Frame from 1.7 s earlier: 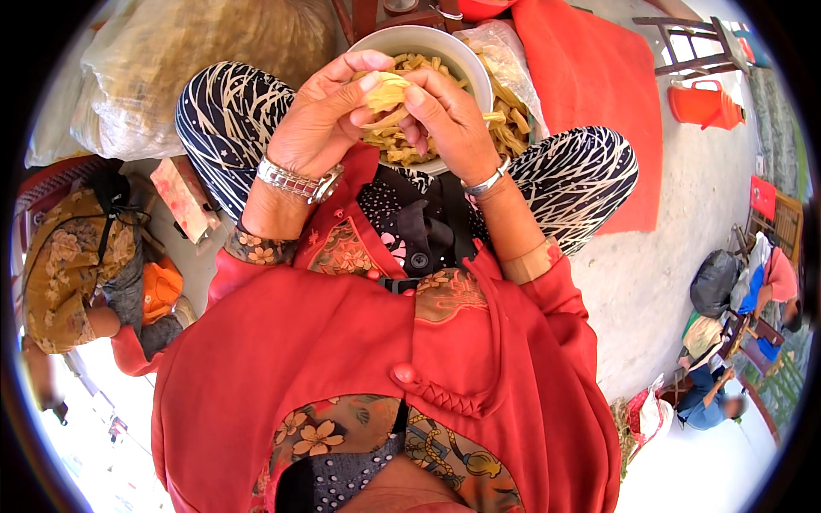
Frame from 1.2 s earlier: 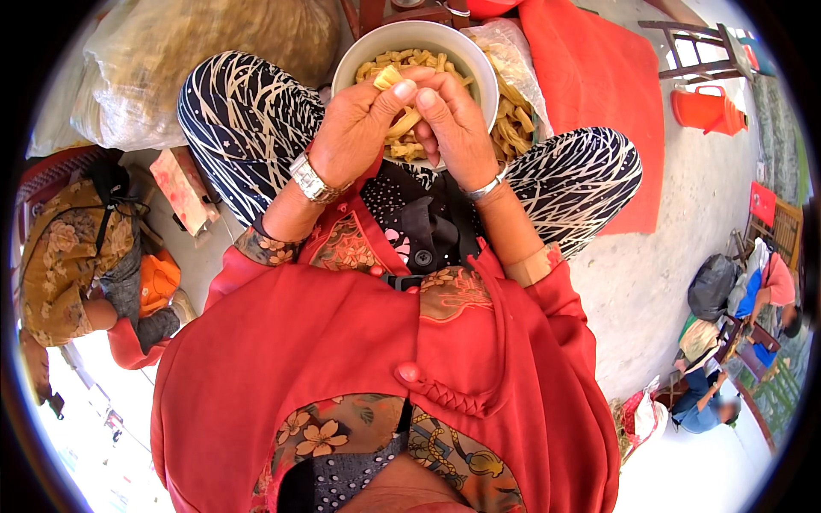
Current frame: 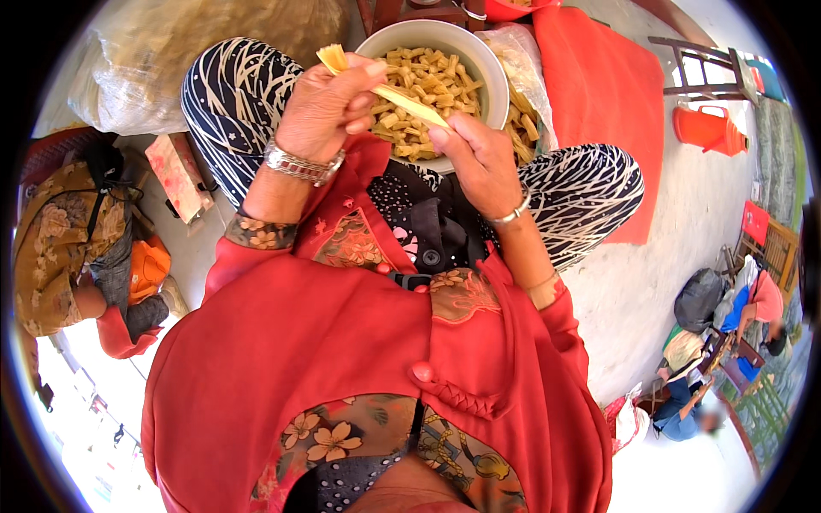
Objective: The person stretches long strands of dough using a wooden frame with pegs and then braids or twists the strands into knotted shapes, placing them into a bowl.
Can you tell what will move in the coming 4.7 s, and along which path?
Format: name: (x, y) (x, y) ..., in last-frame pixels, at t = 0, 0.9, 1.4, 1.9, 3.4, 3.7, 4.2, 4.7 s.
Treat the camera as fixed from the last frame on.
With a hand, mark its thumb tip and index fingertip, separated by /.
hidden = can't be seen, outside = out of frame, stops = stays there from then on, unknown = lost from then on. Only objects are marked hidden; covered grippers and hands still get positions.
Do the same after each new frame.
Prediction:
long yellow dough strand: (400, 99) outside (394, 106) (480, 92) (440, 145) (420, 147) (433, 101) (410, 106)
left hand: (383, 66)/(384, 74) outside (420, 82)/(425, 95) (461, 125)/(465, 136) (440, 94)/(458, 93) (424, 76)/(467, 111) (370, 37)/(429, 75) (417, 79)/(421, 88)
right hand: (435, 132)/(445, 145) outside (404, 122)/(418, 124) (487, 121)/(482, 123) (475, 107)/(465, 90) (490, 111)/(469, 100) (493, 131)/(495, 131) (433, 122)/(430, 126)

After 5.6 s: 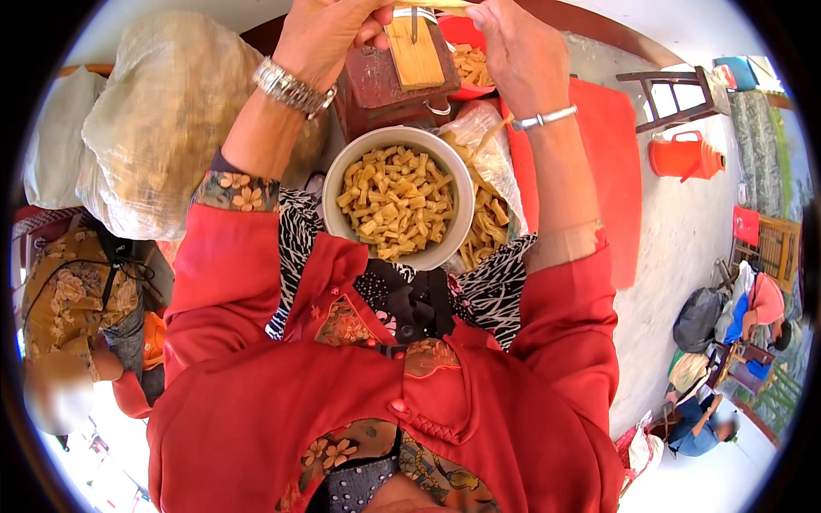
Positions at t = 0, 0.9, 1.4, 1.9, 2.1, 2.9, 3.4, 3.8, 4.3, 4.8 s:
long yellow dough strand: (434, 4) (419, 199) (380, 212) (382, 251) (394, 262) (398, 251) (377, 244) (393, 226) (375, 237) (432, 43)
left hand: outside/(394, 8) (407, 192)/(422, 208) (372, 232)/(363, 242) (382, 253)/(389, 224) (383, 261)/(404, 219) (405, 223)/(421, 205) (356, 200)/(399, 219) (372, 202)/(397, 209) (347, 204)/(352, 210) (390, 25)/(400, 38)
right hand: (490, 19)/(488, 22) (353, 283)/(354, 278) (390, 216)/(395, 226) (396, 261)/(390, 249) (413, 262)/(402, 252) (421, 224)/(401, 223) (428, 236)/(419, 228) (420, 250)/(427, 241) (406, 258)/(416, 265) (477, 65)/(494, 76)

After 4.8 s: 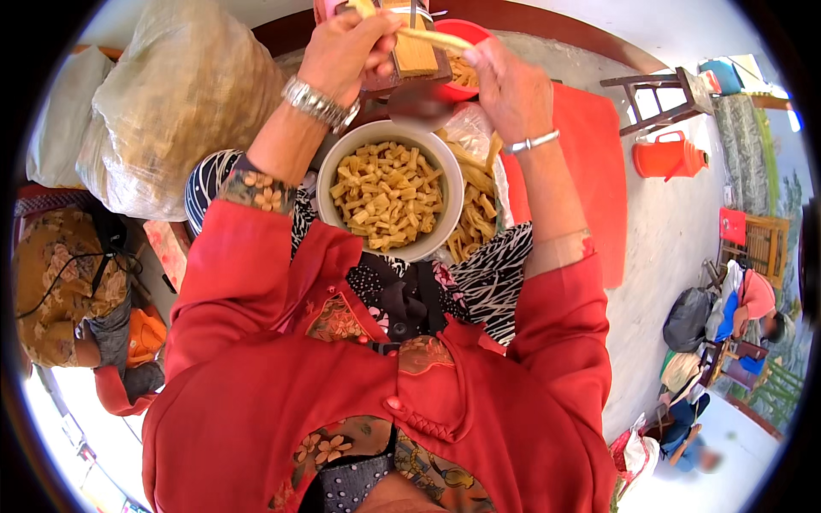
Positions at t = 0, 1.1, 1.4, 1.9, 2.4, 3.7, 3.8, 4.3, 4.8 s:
long yellow dough strand: (428, 36) (400, 209) (415, 191) (375, 207) (378, 222) (396, 226) (392, 220) (380, 203) (402, 110)
left hand: (392, 18)/(400, 30) (390, 186)/(403, 203) (378, 189)/(381, 205) (372, 211)/(373, 201) (370, 214)/(388, 178) (351, 182)/(401, 203) (350, 177)/(401, 197) (382, 194)/(392, 193) (367, 84)/(374, 88)
right hand: (469, 56)/(483, 67) (342, 262)/(353, 260) (398, 214)/(390, 225) (387, 192)/(385, 213) (400, 211)/(395, 213) (449, 224)/(441, 214) (433, 228)/(434, 221) (401, 224)/(407, 227) (441, 131)/(457, 139)

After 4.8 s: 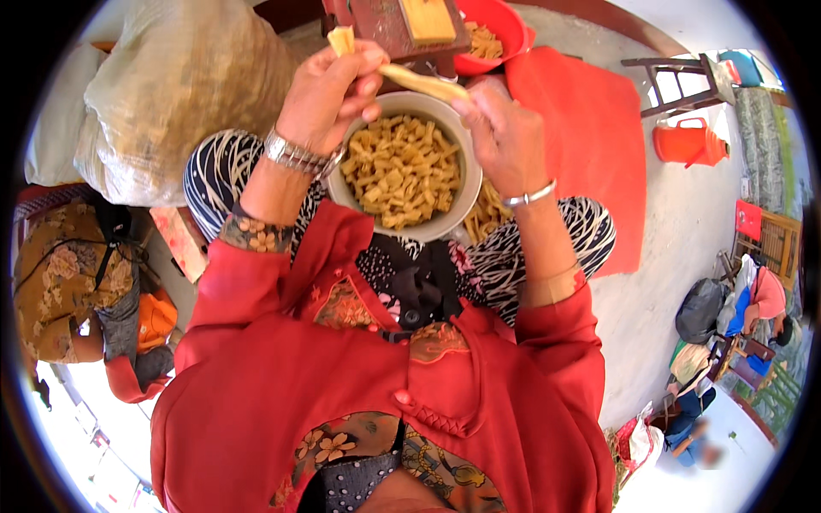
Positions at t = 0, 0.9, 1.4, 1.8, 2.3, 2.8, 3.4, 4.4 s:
long yellow dough strand: (413, 81) (391, 170) (362, 203) (407, 192) (385, 173) (379, 199) (402, 216) (402, 215)
left hand: (374, 53)/(381, 57) (384, 138)/(387, 151) (386, 158)/(399, 174) (381, 161)/(382, 184) (383, 184)/(382, 173) (375, 186)/(383, 174) (394, 218)/(417, 180) (366, 180)/(409, 196)
right hand: (457, 103)/(474, 112) (393, 183)/(409, 175) (371, 222)/(366, 240) (424, 161)/(409, 167) (404, 169)/(403, 193) (396, 198)/(391, 192) (429, 198)/(406, 215) (466, 210)/(452, 198)

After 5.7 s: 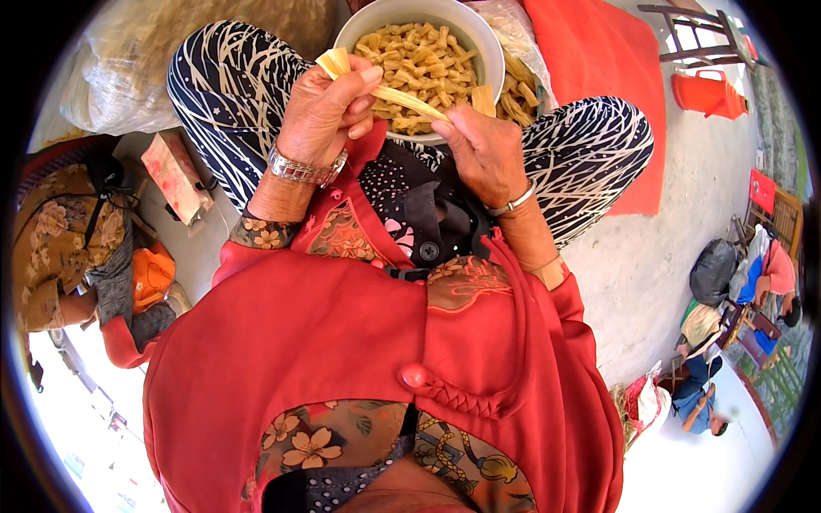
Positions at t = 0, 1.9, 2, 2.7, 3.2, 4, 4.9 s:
long yellow dough strand: (403, 99) (444, 83) (441, 83) (417, 66) (419, 69) (426, 86) (404, 59)
left hand: (372, 70)/(372, 69) (432, 89)/(440, 88) (432, 83)/(436, 83) (414, 49)/(423, 54) (420, 64)/(427, 65) (428, 104)/(430, 87) (408, 72)/(415, 51)
right hand: (434, 124)/(455, 133) (435, 86)/(415, 75) (431, 88)/(420, 84) (422, 91)/(431, 77) (420, 82)/(427, 72) (429, 96)/(442, 83) (430, 99)/(427, 98)

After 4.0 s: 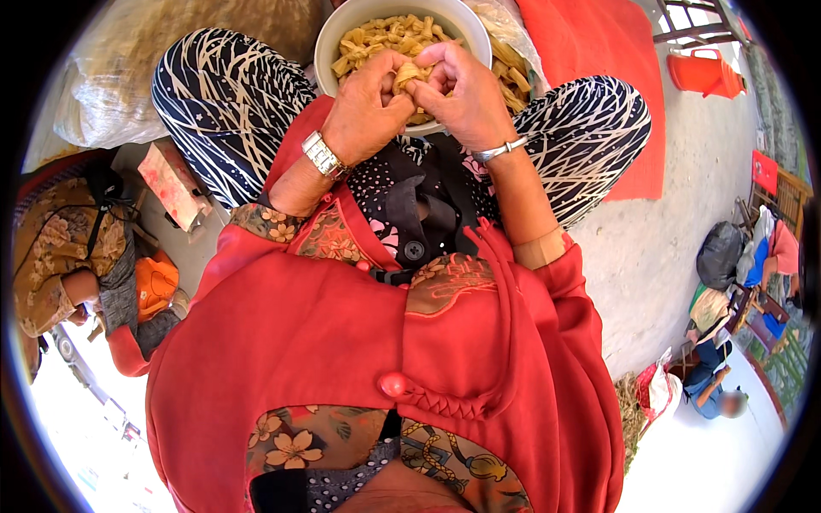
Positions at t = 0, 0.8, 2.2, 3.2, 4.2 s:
long yellow dough strand: (409, 77) (384, 50) (454, 63) (458, 72) outside
left hand: (413, 95)/(414, 77) (389, 63)/(395, 42) (418, 90)/(429, 50) (429, 86)/(438, 65) outside
right hand: (413, 87)/(425, 72) (414, 89)/(411, 89) (437, 65)/(426, 87) (469, 60)/(464, 62) outside

